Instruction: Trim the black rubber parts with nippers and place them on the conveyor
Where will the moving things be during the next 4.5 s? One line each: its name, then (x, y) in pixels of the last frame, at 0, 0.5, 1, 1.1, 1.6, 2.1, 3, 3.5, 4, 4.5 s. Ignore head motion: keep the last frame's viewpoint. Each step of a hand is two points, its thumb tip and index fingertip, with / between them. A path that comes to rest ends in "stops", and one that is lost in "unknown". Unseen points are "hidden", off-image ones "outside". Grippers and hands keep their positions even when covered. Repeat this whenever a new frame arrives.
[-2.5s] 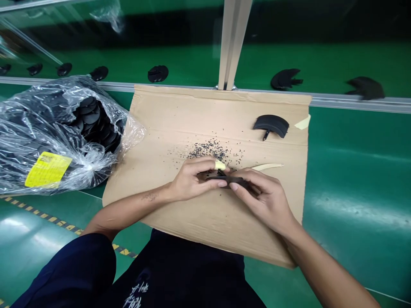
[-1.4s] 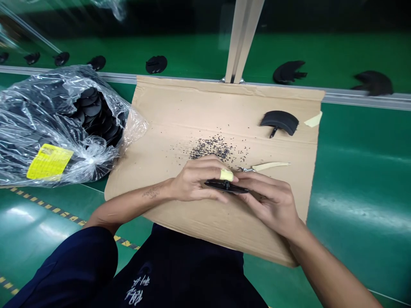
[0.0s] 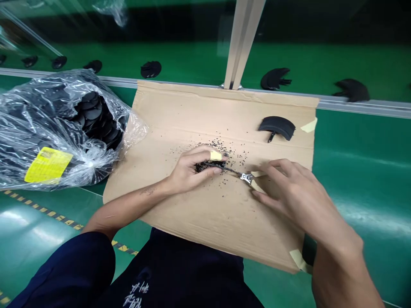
nippers with pale yellow handles: (256, 181) (253, 180) (250, 181) (250, 182) (250, 178) (247, 189) (251, 180) (252, 182) (253, 183) (255, 176)
round black rubber assembly: (215, 167) (213, 170) (213, 172) (213, 173) (212, 174) (219, 168) (221, 174) (227, 181) (229, 182) (219, 160)
left hand: (223, 170)/(227, 159) (224, 177)/(229, 165) (224, 181)/(230, 169) (224, 182)/(229, 171) (226, 184)/(232, 167) (221, 172)/(218, 161) (216, 170)/(229, 168) (215, 172)/(232, 171) (217, 174)/(232, 172) (214, 164)/(220, 154)
right hand: (253, 185)/(255, 170) (249, 185)/(245, 166) (246, 185)/(243, 167) (246, 185)/(242, 168) (243, 179)/(243, 164) (240, 194)/(235, 177) (247, 178)/(245, 164) (248, 181)/(243, 169) (246, 186)/(238, 171) (248, 180)/(252, 168)

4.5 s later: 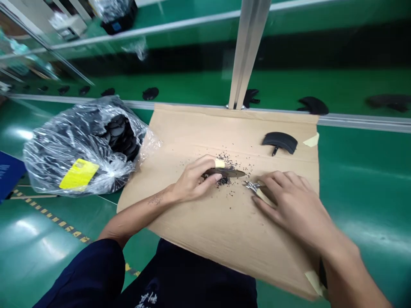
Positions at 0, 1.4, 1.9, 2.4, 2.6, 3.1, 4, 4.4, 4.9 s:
nippers with pale yellow handles: (259, 188) (266, 194) (297, 195) stops
round black rubber assembly: (225, 173) (192, 93) stops
curved black rubber part with stem: (251, 97) hidden (252, 202) (244, 197) (248, 195) (249, 213) (240, 204) (240, 205) (238, 199)
flat black rubber piece: hidden hidden hidden hidden (134, 130) (236, 185) (234, 189) (234, 190) (229, 196)
right hand: (253, 193)/(256, 181) (255, 192)/(264, 191) (246, 199)/(244, 175) (245, 192)/(243, 185) (248, 190)/(244, 183) (246, 196)/(244, 202) (237, 200)/(248, 205) (238, 195)/(251, 206) (245, 203)/(234, 198)

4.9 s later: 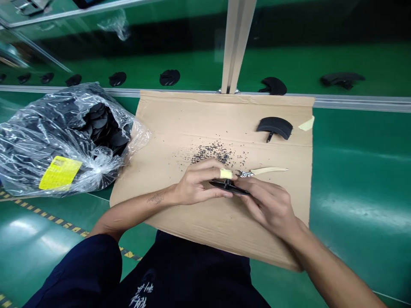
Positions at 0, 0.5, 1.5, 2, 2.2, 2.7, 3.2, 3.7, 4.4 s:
nippers with pale yellow handles: (256, 172) (256, 172) (256, 172) (254, 178) (256, 174) (248, 180) (250, 184) (249, 177) (238, 202)
curved black rubber part with stem: (232, 188) (233, 198) (230, 192) (218, 169) (214, 170) (214, 172) (216, 177) (216, 175) (223, 174)
flat black rubber piece: (223, 186) (225, 196) (222, 190) (212, 168) (209, 170) (210, 172) (212, 176) (212, 174) (219, 174)
left hand: (233, 193)/(238, 177) (234, 205)/(241, 186) (234, 202)/(243, 186) (225, 173)/(224, 164) (227, 177)/(226, 165) (226, 181)/(226, 169) (226, 184)/(226, 174) (228, 183)/(232, 168) (220, 170)/(228, 166)
right hand: (239, 191)/(229, 186) (244, 191)/(233, 191) (236, 193)/(230, 190) (254, 185)/(256, 168) (256, 182)/(252, 161) (244, 187)/(241, 167) (247, 186)/(240, 169) (243, 179)/(241, 162) (232, 197)/(235, 182)

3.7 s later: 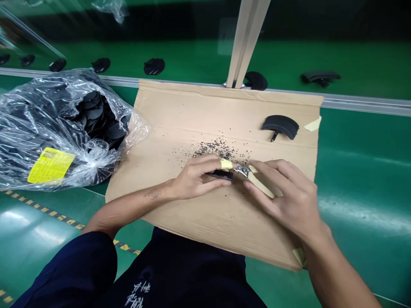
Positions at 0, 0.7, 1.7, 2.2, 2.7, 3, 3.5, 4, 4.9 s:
nippers with pale yellow handles: (254, 178) (243, 203) (258, 184) (258, 184) (259, 179) (260, 178) (259, 182) (266, 172) (266, 172)
curved black rubber part with stem: (220, 175) (226, 173) (228, 180) (228, 181) (214, 147) (199, 82) hidden hidden (171, 67)
flat black rubber piece: (215, 174) (222, 173) (223, 179) (223, 179) (209, 146) (196, 83) hidden hidden (169, 67)
curved black rubber part with stem: (256, 80) (256, 80) (256, 80) (256, 80) (256, 80) (256, 80) (256, 80) (214, 51) (257, 182)
left hand: (232, 184)/(238, 168) (223, 169)/(232, 165) (225, 178)/(237, 171) (227, 181)/(236, 173) (211, 142)/(216, 137) (193, 68)/(198, 74) (230, 57)/(224, 63) (215, 46)/(214, 33) (118, 126)/(117, 126)
right hand: (247, 180)/(247, 162) (235, 198)/(240, 183) (253, 182)/(255, 169) (254, 186)/(250, 172) (255, 180)/(256, 168) (251, 180)/(260, 169) (246, 181)/(260, 175) (263, 174)/(262, 168) (253, 179)/(251, 179)

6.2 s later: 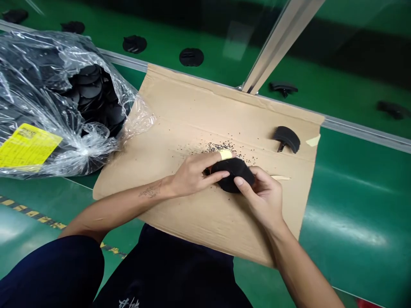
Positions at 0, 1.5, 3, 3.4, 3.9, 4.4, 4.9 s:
nippers with pale yellow handles: (276, 178) (276, 178) (257, 182) (263, 175) (248, 188) (249, 182) (245, 190)
curved black rubber part with stem: (239, 175) (232, 178) (220, 166) (217, 169) (218, 176) (216, 171) (215, 157)
flat black rubber piece: (223, 173) (216, 176) (207, 167) (208, 169) (212, 175) (210, 170) (206, 155)
left hand: (229, 172)/(236, 156) (232, 187)/(231, 176) (226, 175)/(228, 161) (229, 180)/(226, 166) (231, 189)/(228, 174) (235, 181)/(229, 169) (219, 145)/(216, 143)
right hand: (233, 175)/(235, 177) (227, 180)/(224, 176) (258, 193)/(260, 170) (257, 177)/(254, 162) (240, 189)/(240, 172) (239, 184)/(238, 169) (236, 196)/(231, 179)

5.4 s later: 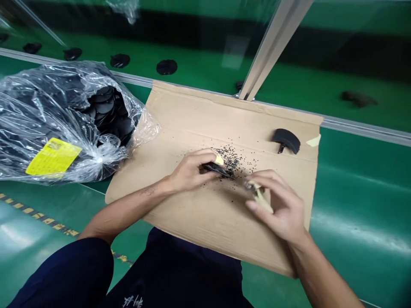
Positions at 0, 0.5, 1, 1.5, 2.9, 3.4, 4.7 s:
nippers with pale yellow handles: (259, 195) (248, 186) (248, 186) (248, 189) (265, 182) (263, 183) (279, 222)
curved black rubber part with stem: (220, 169) (226, 181) (228, 182) (232, 186) (212, 116) (209, 74) (179, 95)
flat black rubber piece: (213, 167) (217, 178) (218, 179) (219, 183) (199, 123) (201, 76) (183, 78)
curved black rubber part with stem: (240, 86) (240, 86) (240, 86) (240, 86) (240, 86) (240, 86) (264, 177)
left hand: (223, 173)/(221, 169) (224, 178)/(218, 179) (224, 181)/(218, 180) (226, 183)/(219, 183) (199, 104)/(199, 117) (211, 77)/(208, 73) (127, 130)/(121, 117)
right hand: (242, 195)/(241, 179) (240, 186)/(240, 172) (241, 186)/(240, 173) (243, 185)/(241, 174) (257, 188)/(263, 174) (256, 180)/(266, 181) (271, 193)/(266, 172)

